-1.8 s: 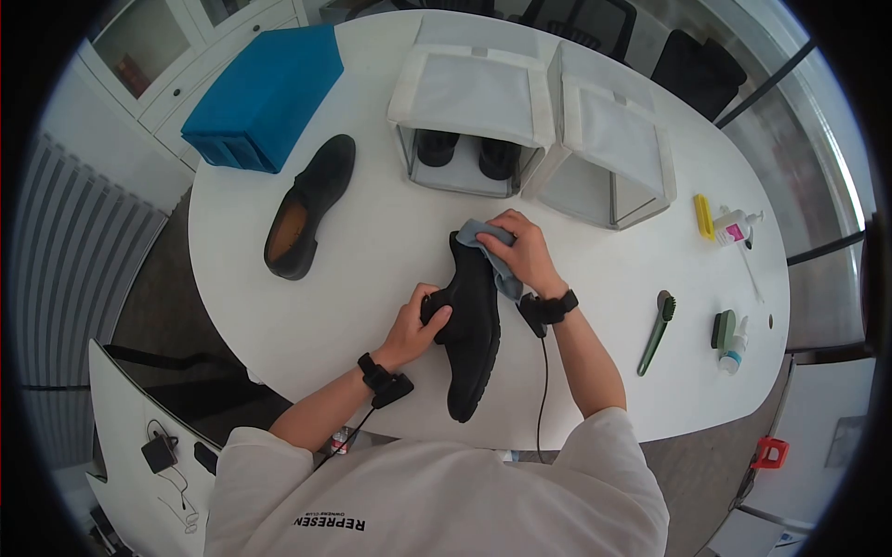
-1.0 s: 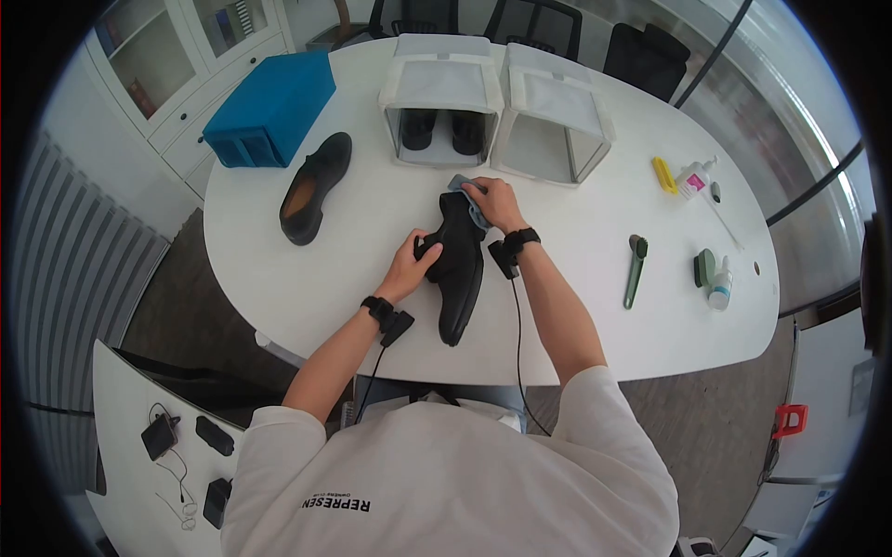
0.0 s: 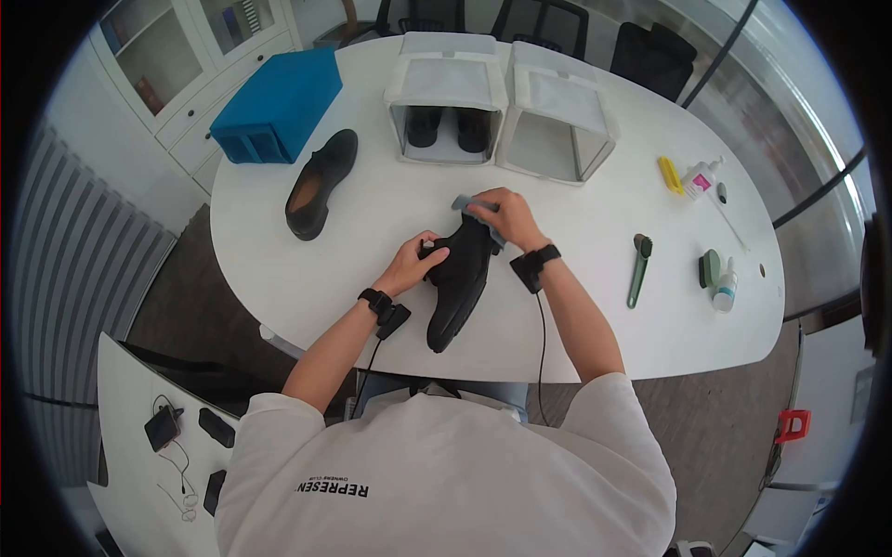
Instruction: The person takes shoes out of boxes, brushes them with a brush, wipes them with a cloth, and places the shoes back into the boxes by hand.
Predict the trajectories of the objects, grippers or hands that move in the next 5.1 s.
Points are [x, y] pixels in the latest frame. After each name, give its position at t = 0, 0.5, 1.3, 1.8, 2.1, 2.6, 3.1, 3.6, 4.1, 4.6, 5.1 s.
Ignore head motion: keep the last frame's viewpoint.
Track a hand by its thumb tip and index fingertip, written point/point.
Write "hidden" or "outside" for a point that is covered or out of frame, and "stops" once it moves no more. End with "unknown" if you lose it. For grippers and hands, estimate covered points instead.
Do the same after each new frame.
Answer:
black lace-up shoe: [460, 273] [465, 270] [464, 273] [460, 295] [469, 265] [460, 259] [467, 274] stops
blue-grey cloth: [475, 212] [492, 209] [507, 219] [456, 277] [442, 326] [454, 288] [497, 212] [505, 219] stops
right hand: [473, 210]/[476, 203] [479, 195]/[485, 202] [512, 199]/[520, 210] [453, 270]/[464, 265] [442, 322]/[457, 320] [450, 287]/[461, 277] [488, 198]/[496, 196] [497, 199]/[508, 202] [508, 202]/[508, 204] stops

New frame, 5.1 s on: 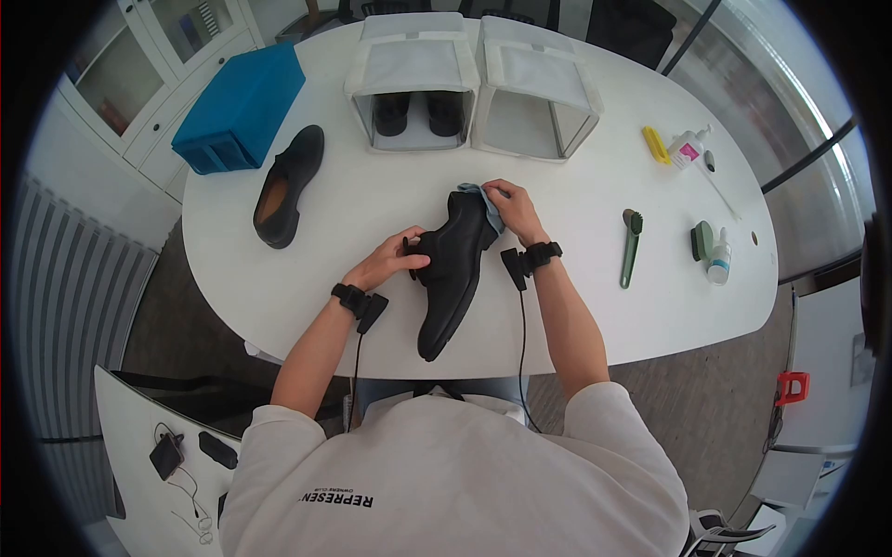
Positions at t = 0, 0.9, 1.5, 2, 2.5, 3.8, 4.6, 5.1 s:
black lace-up shoe: [453, 269] [454, 279] [447, 300] [455, 275] [456, 274] [452, 278] [452, 292] [458, 275]
blue-grey cloth: [486, 203] [454, 229] [438, 280] [476, 205] [493, 210] [482, 231] [441, 258] [492, 208]
right hand: [490, 189]/[484, 189] [453, 220]/[446, 217] [446, 272]/[437, 271] [469, 189]/[465, 186] [498, 190]/[501, 195] [476, 238]/[485, 242] [448, 264]/[449, 259] [475, 189]/[483, 192]

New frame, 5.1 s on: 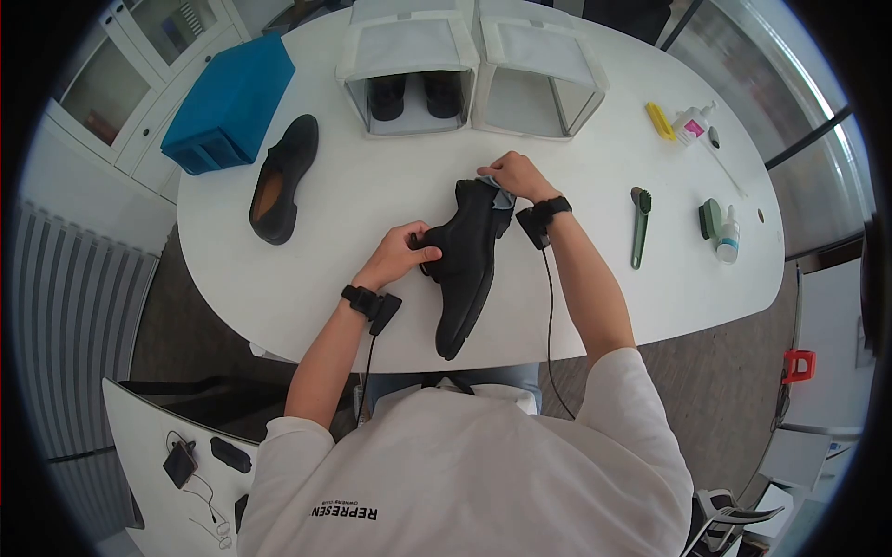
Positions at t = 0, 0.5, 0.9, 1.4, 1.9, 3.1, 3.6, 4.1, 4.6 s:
blue-grey cloth: [498, 191] [511, 197] [513, 194] [514, 201] [589, 243] [585, 238] [579, 236] [581, 228] [581, 228]
long-handled green brush: [640, 227] [640, 227] [640, 227] [640, 227] [640, 227] [640, 227] [640, 227] [640, 214] [630, 206]
right hand: [479, 171]/[487, 175] [514, 173]/[517, 185] [525, 172]/[523, 188] [526, 176]/[532, 190] [593, 217]/[601, 234] [594, 213]/[596, 229] [590, 213]/[593, 226] [628, 209]/[643, 206] [633, 209]/[626, 204]

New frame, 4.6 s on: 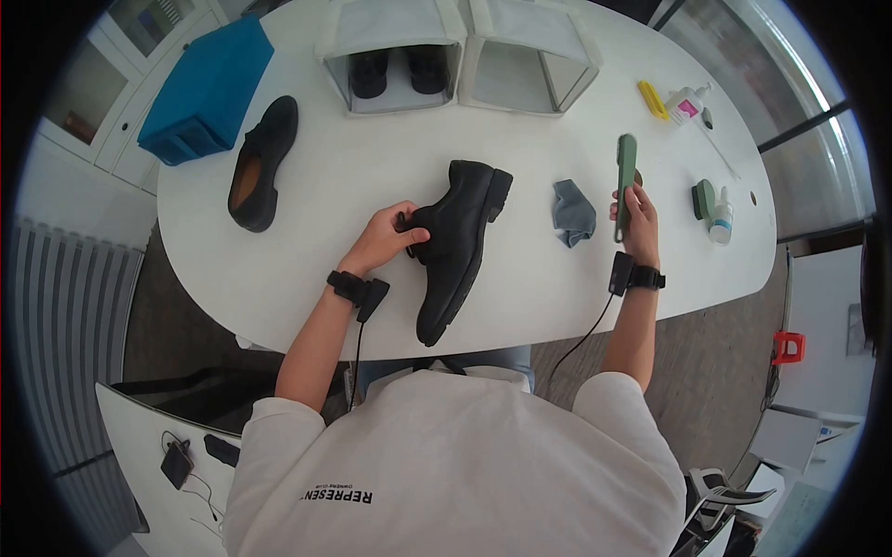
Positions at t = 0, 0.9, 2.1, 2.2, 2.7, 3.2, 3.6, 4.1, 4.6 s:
black lace-up shoe: [454, 246] [456, 246] [453, 251] [450, 253] [450, 264] [449, 262] [452, 261] [475, 271] [500, 266]
long-handled green brush: [624, 185] [552, 205] [532, 199] [533, 198] [549, 190] [544, 190] [568, 182] [629, 213] [615, 201]
left hand: [432, 231]/[421, 226] [432, 231]/[419, 225] [425, 232]/[414, 227] [423, 234]/[414, 230] [420, 258]/[407, 261] [419, 255]/[410, 252] [418, 254]/[408, 251] [468, 305]/[453, 248] [495, 241]/[512, 220]
right hand: [627, 188]/[619, 183] [566, 216]/[549, 212] [560, 216]/[542, 204] [561, 218]/[545, 205] [572, 213]/[558, 206] [570, 214]/[557, 204] [591, 212]/[579, 197] [637, 229]/[640, 222] [510, 320]/[523, 279]

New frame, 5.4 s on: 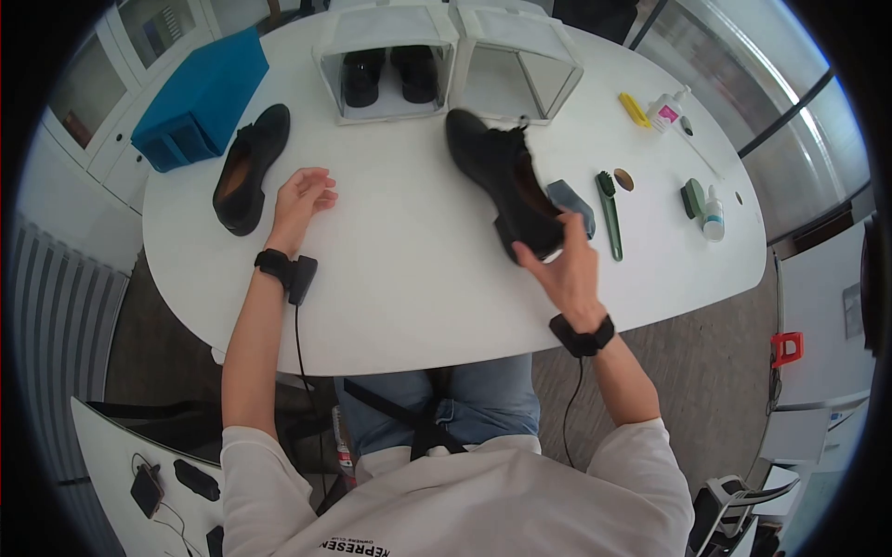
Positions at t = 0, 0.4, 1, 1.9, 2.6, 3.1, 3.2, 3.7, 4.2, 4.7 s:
black lace-up shoe: [505, 181] [520, 97] [508, 72] [513, 78] [516, 79] [527, 87] stops
black loafer with tan lining: [249, 168] [249, 168] [249, 168] [249, 168] [258, 172] [370, 187] [384, 180] [415, 188] [476, 206] [349, 178]
left hand: [322, 177]/[329, 174] [313, 181]/[319, 178] [310, 187]/[318, 185] [311, 189]/[319, 187] [248, 227]/[239, 195] [314, 81]/[343, 88] [330, 72]/[364, 83] [352, 97]/[410, 127] [472, 152]/[479, 192] [261, 140]/[317, 135]
right hand: [521, 244]/[558, 214] [520, 127]/[553, 113] [507, 92]/[531, 77] [513, 90]/[531, 83] [512, 91]/[531, 82] [544, 109]/[547, 109] [570, 145]/[573, 145] [595, 236]/[618, 230] [604, 232]/[621, 229] [613, 227]/[623, 228]

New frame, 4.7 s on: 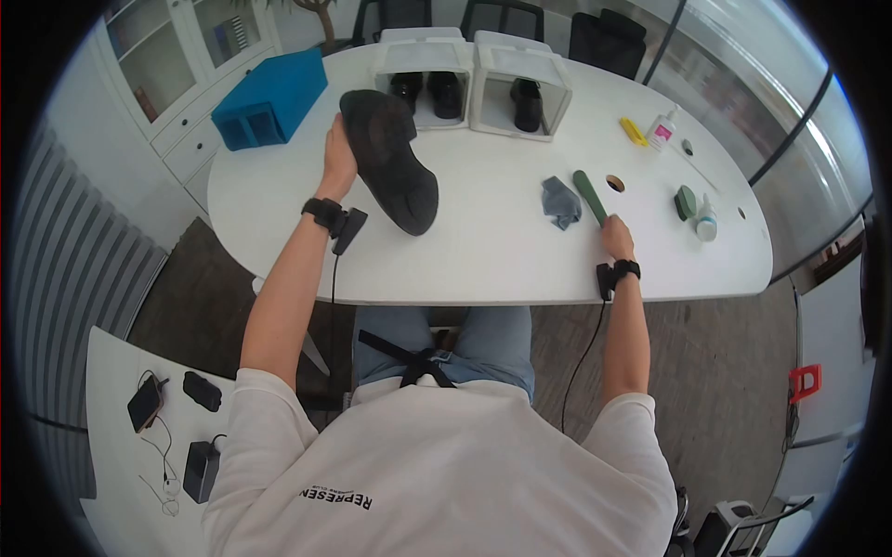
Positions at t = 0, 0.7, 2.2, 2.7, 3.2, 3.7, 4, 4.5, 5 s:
black loafer with tan lining: [389, 159] [460, 166] [464, 178] [485, 184] [493, 181] [425, 165] [408, 168] [430, 178] [431, 173]
long-handled green brush: [591, 199] [504, 90] [514, 142] [509, 124] [525, 164] [490, 147] [470, 114] [453, 112] [470, 119]
left hand: [338, 110]/[372, 116] [423, 111]/[430, 140] [425, 113]/[433, 142] [453, 127]/[461, 154] [464, 131]/[466, 163] [383, 128]/[397, 120] [360, 129]/[386, 121] [384, 130]/[412, 134] [386, 130]/[416, 138]
right hand: [603, 219]/[613, 222] [552, 83]/[547, 90] [555, 108]/[548, 120] [555, 99]/[548, 115] [562, 123]/[564, 132] [531, 117]/[523, 132] [511, 100]/[492, 115] [494, 95]/[477, 106] [507, 118]/[493, 131]

